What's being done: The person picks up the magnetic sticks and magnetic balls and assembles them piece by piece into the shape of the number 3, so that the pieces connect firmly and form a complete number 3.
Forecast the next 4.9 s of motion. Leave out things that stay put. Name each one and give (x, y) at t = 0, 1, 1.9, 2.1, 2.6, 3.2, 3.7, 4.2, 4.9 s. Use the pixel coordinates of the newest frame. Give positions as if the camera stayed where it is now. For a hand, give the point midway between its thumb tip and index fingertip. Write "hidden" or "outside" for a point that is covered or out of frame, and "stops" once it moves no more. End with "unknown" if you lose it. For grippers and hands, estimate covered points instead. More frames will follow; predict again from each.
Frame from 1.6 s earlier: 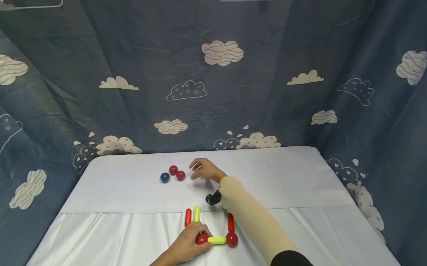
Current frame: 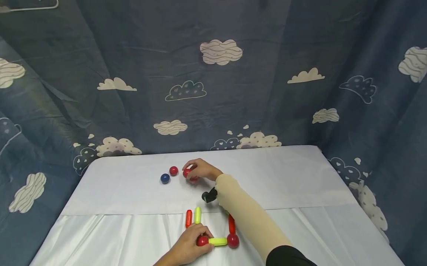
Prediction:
red magnetic ball: (187, 174) (221, 175) (229, 183) stops
right hand: (192, 173) (223, 175) (232, 180) (231, 181) (232, 182) (232, 183) (231, 184) (231, 184) (240, 187)

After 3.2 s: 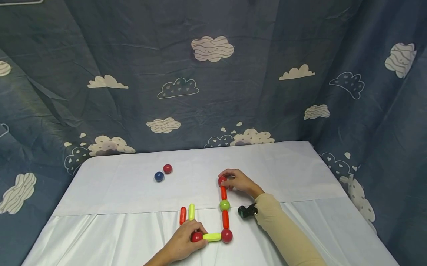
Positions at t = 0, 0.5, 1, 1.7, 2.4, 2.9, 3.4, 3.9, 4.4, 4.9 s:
right hand: (226, 180) (225, 181) (225, 181) (234, 184) (230, 189) stops

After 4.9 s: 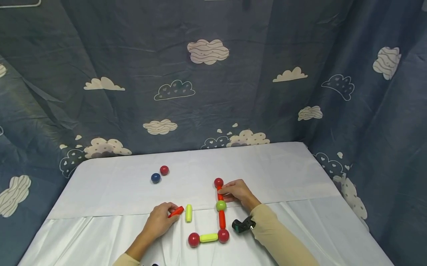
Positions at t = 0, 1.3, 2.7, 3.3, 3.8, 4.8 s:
red magnetic stick: (176, 212) (199, 181) (207, 184) stops
left hand: (185, 211) (208, 182) (203, 179) (167, 173) (164, 178) (167, 184)

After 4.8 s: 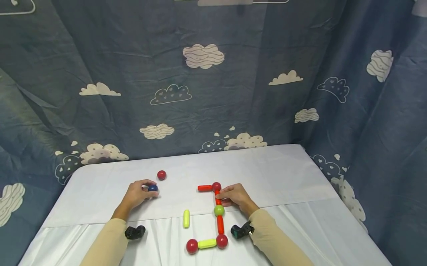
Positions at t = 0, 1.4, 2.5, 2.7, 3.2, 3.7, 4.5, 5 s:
blue magnetic ball: (153, 190) (182, 188) (193, 190) stops
left hand: (164, 188) (191, 189) (202, 189) (201, 189) (192, 197) (193, 216) (193, 217) (195, 214)

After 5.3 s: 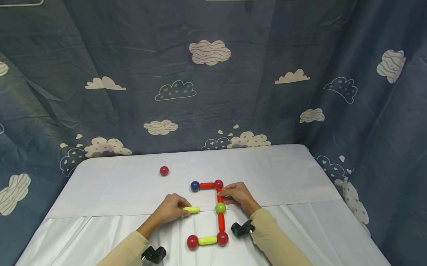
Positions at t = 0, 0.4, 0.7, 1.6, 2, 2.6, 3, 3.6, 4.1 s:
yellow magnetic stick: (191, 210) (196, 209) (202, 210) (208, 210) stops
red magnetic ball: (164, 171) (164, 171) (164, 171) (164, 171) (164, 171) (164, 171) (164, 171) (169, 177) (175, 193)
left hand: (197, 210) (203, 210) (208, 211) (211, 209) (184, 185) (173, 170) (174, 172) (178, 177) (185, 192)

